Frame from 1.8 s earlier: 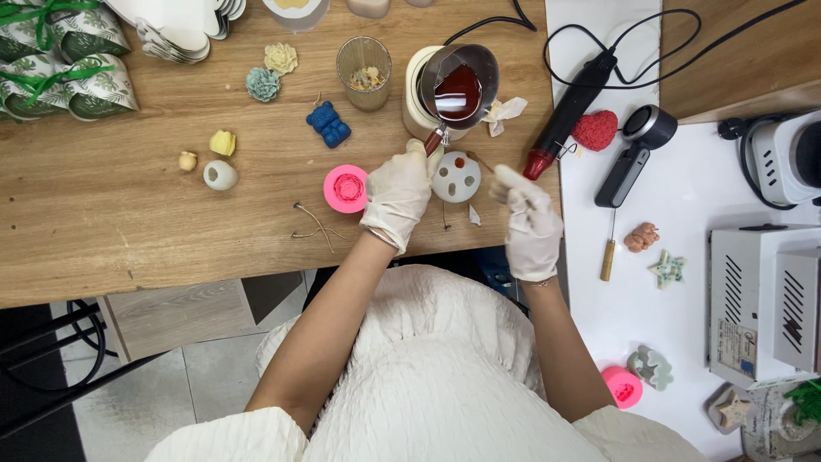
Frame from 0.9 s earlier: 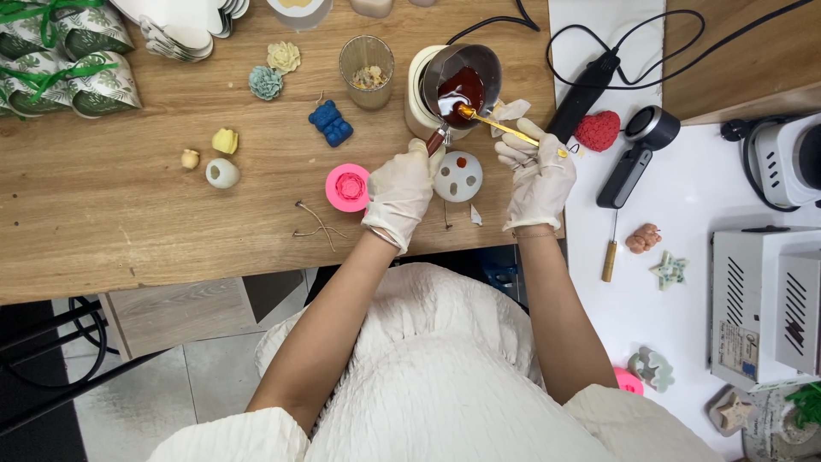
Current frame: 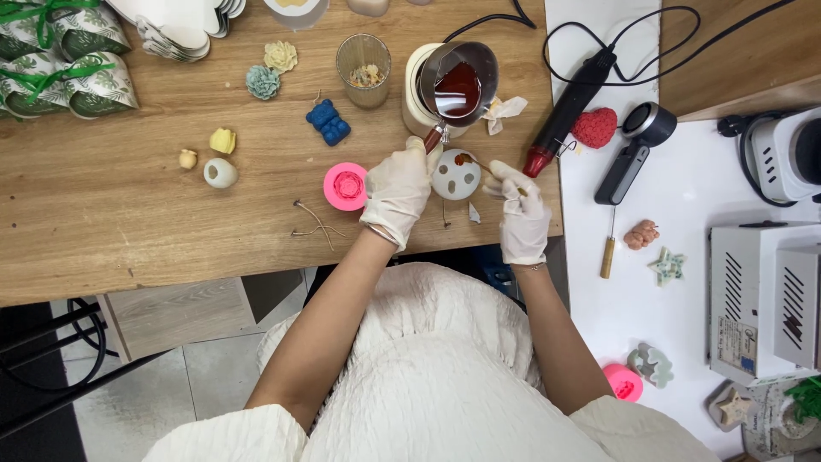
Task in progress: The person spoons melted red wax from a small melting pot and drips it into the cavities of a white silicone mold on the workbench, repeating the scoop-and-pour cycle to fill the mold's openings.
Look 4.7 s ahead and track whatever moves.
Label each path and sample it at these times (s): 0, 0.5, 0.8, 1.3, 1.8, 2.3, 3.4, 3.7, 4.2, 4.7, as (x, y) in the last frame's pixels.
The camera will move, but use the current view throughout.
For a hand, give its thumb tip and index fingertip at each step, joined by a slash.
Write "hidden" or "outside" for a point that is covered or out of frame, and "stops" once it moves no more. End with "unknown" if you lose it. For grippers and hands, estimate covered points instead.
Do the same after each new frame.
long gold spoon: (495, 176) (523, 151) (511, 123) (508, 131) (511, 175) (488, 177) (512, 122) (509, 124) (517, 136) (501, 171)
right hand: (513, 183)/(507, 172) (551, 164)/(537, 148) (546, 126)/(525, 113) (549, 135)/(523, 122) (548, 175)/(525, 166) (502, 184)/(496, 171) (546, 120)/(521, 108) (544, 122)/(516, 110) (562, 142)/(532, 129) (533, 172)/(512, 165)

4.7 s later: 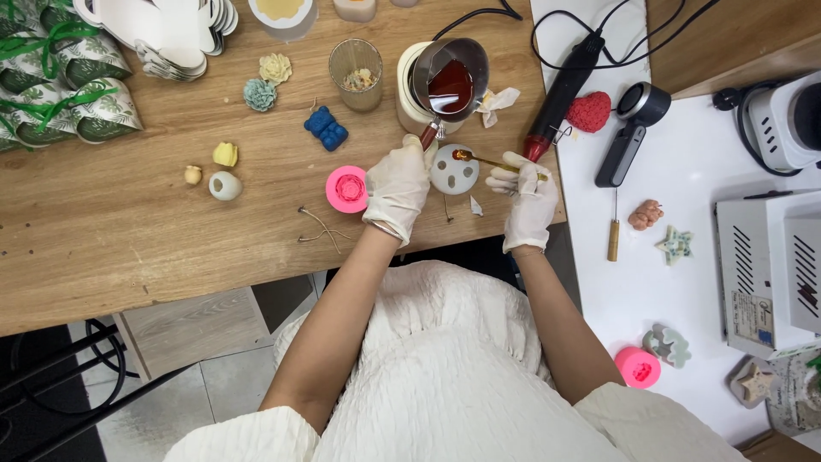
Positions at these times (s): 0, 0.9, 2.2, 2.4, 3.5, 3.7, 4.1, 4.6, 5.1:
long gold spoon: (500, 166) (505, 117) (497, 164) (488, 167) (514, 131) (507, 114) (503, 114) (513, 127) (507, 162)
right hand: (532, 164)/(511, 159) (541, 120)/(520, 108) (530, 163)/(509, 158) (507, 171)/(499, 161) (557, 131)/(530, 123) (545, 112)/(520, 102) (535, 111)/(512, 101) (557, 129)/(528, 119) (547, 157)/(519, 152)

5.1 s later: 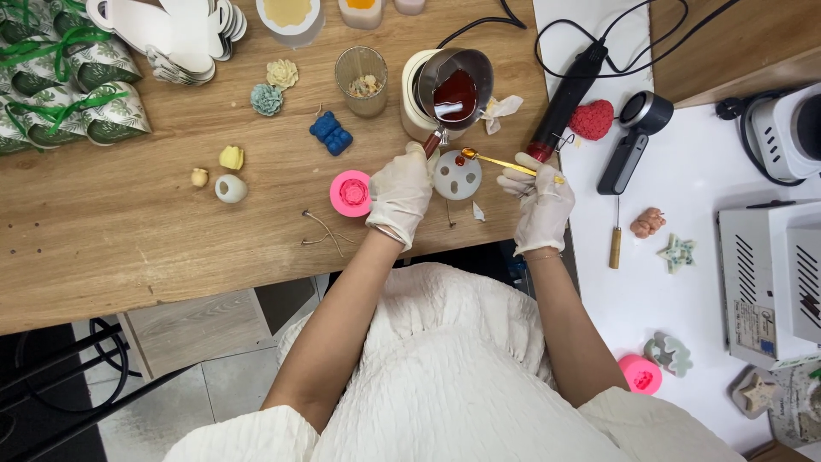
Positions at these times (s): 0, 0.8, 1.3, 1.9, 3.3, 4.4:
long gold spoon: (512, 167) (497, 175) (513, 121) (515, 128) (525, 155) (520, 136)
right hand: (552, 162)/(524, 157) (500, 190)/(495, 172) (548, 120)/(525, 109) (554, 129)/(528, 120) (553, 159)/(537, 150) (565, 136)/(536, 128)

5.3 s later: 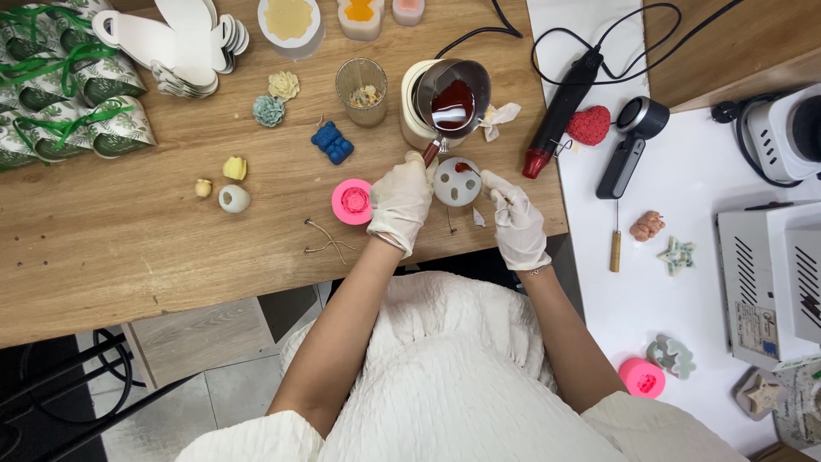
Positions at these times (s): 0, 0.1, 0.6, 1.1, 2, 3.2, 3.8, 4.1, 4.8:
long gold spoon: (489, 184) (492, 183) (504, 131) (511, 132) (498, 176) (509, 128) (508, 171) (498, 172) (522, 134)
right hand: (497, 194)/(496, 180) (496, 196)/(495, 178) (535, 131)/(519, 124) (553, 133)/(524, 125) (520, 179)/(509, 172) (548, 125)/(519, 120) (545, 166)/(521, 162) (521, 174)/(509, 168) (556, 134)/(535, 126)

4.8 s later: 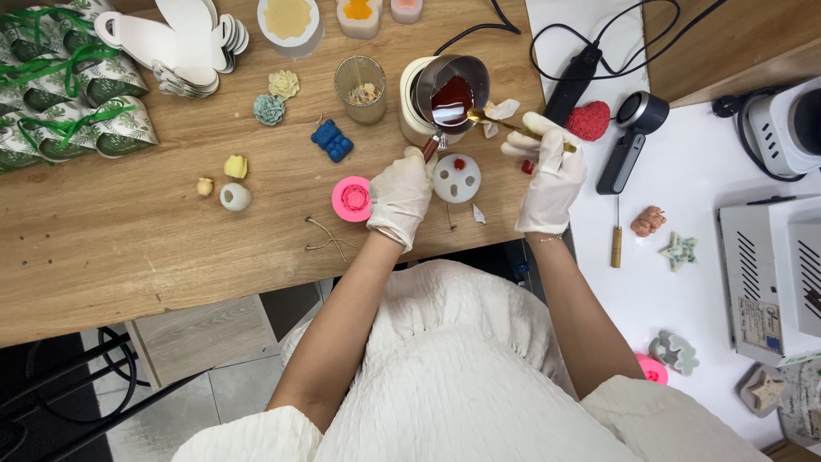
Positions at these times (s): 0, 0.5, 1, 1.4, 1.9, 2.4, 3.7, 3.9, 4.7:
long gold spoon: (520, 130) (505, 123) (522, 143) (516, 185) (492, 197) (507, 125) (511, 184) (499, 187) (502, 123)
right hand: (553, 129)/(532, 122) (536, 118)/(515, 115) (568, 143)/(535, 136) (551, 181)/(530, 177) (495, 206)/(490, 189) (541, 122)/(520, 116) (544, 182)/(526, 179) (517, 189)/(511, 183) (535, 120)/(514, 112)

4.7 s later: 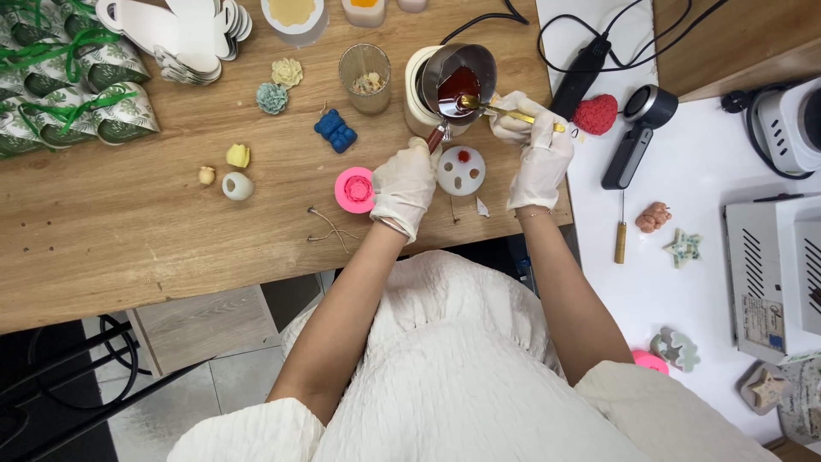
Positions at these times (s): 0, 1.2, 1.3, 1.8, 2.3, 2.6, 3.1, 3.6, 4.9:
long gold spoon: (511, 114) (525, 178) (521, 178) (497, 190) (521, 114) (508, 115) (524, 130) (521, 182) (506, 116)
right hand: (544, 112)/(523, 104) (561, 174)/(540, 171) (554, 176)/(534, 174) (496, 205)/(491, 185) (557, 119)/(538, 109) (542, 114)/(522, 104) (567, 129)/(538, 122) (558, 178)/(535, 174) (539, 112)/(517, 105)

